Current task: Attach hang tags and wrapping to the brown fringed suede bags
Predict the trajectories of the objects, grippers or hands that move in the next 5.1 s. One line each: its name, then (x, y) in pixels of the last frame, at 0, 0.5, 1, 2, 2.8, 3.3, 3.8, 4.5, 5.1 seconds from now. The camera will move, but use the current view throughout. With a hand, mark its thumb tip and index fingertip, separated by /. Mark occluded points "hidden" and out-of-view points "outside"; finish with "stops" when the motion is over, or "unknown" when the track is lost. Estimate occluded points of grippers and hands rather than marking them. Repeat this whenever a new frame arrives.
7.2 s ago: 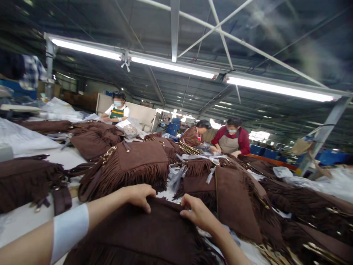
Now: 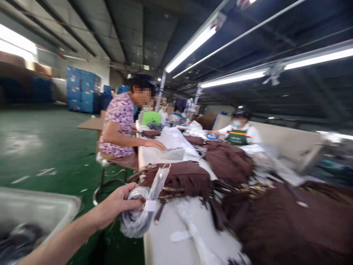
coiled strap in plastic wrap: (138, 212) outside hidden hidden hidden hidden hidden hidden hidden

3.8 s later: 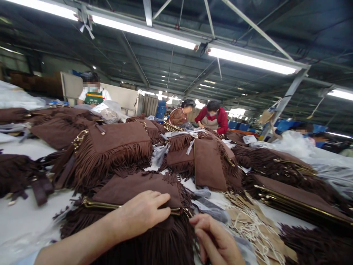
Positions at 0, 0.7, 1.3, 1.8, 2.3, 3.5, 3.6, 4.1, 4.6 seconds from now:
brown fringed suede bag: (135, 206) (137, 207) (136, 209) (137, 208) (138, 207) (134, 212) (134, 211) (124, 206) (118, 198)
coiled strap in plastic wrap: hidden hidden hidden hidden hidden (176, 249) (176, 249) (176, 239) (167, 226)
left hand: (160, 214)/(167, 217) (155, 201)/(161, 195) (158, 197)/(169, 187) (160, 199)/(168, 190) (157, 202)/(167, 193) (161, 193)/(165, 194) (158, 193)/(167, 193) (155, 197)/(160, 199) (161, 213)/(160, 215)
right hand: (199, 229)/(196, 243) (181, 222)/(178, 230) (178, 205)/(174, 210) (176, 202)/(173, 208) (176, 203)/(173, 209) (171, 199)/(170, 206) (170, 196)/(167, 201) (169, 198)/(164, 195) (165, 184)/(166, 177)

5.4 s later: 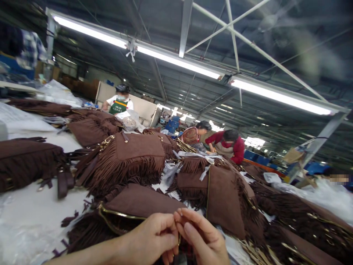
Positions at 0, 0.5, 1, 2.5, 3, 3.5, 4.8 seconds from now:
brown fringed suede bag: (141, 215) (141, 215) (141, 215) (141, 215) (145, 231) (133, 226) (127, 226)
coiled strap in plastic wrap: outside outside outside outside outside (149, 260) hidden
left hand: (179, 248)/(178, 248) (171, 230)/(167, 230) (173, 231)/(170, 225) (166, 242)/(167, 255) (141, 219)/(153, 212) (150, 189)/(147, 192) (76, 235)/(82, 225)
right hand: (188, 226)/(183, 214) (184, 235)/(178, 236) (184, 233)/(179, 231) (173, 242)/(166, 250) unknown

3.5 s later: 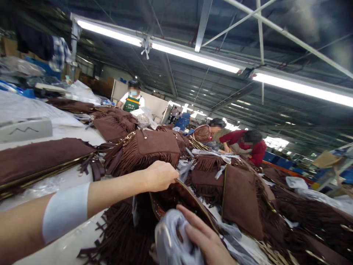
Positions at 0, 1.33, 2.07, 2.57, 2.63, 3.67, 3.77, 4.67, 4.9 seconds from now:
brown fringed suede bag: (163, 210) (157, 209) (151, 203) (166, 207) (168, 207) (163, 197) stops
kraft hang tag with string: hidden hidden hidden hidden hidden (301, 235) (298, 224) outside outside
left hand: (172, 181)/(170, 184) (117, 211)/(120, 204) (123, 182)/(115, 189) unknown
right hand: (185, 209)/(176, 202) (141, 213)/(138, 217) (190, 219)/(187, 207) outside outside (309, 236)/(315, 246) (305, 227)/(310, 237) (270, 240)/(252, 222) (240, 235)/(234, 240)

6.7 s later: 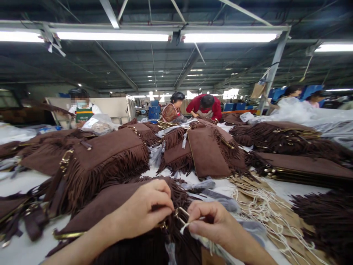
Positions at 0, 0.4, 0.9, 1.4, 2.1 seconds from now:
left hand: (168, 203)/(173, 210) (172, 211)/(182, 216) (170, 208)/(181, 213) (176, 203)/(176, 216) (169, 204)/(175, 209)
right hand: (188, 229)/(193, 237) (188, 231)/(194, 240) (192, 231)/(196, 240) (191, 204)/(193, 215) (182, 208)/(185, 224)

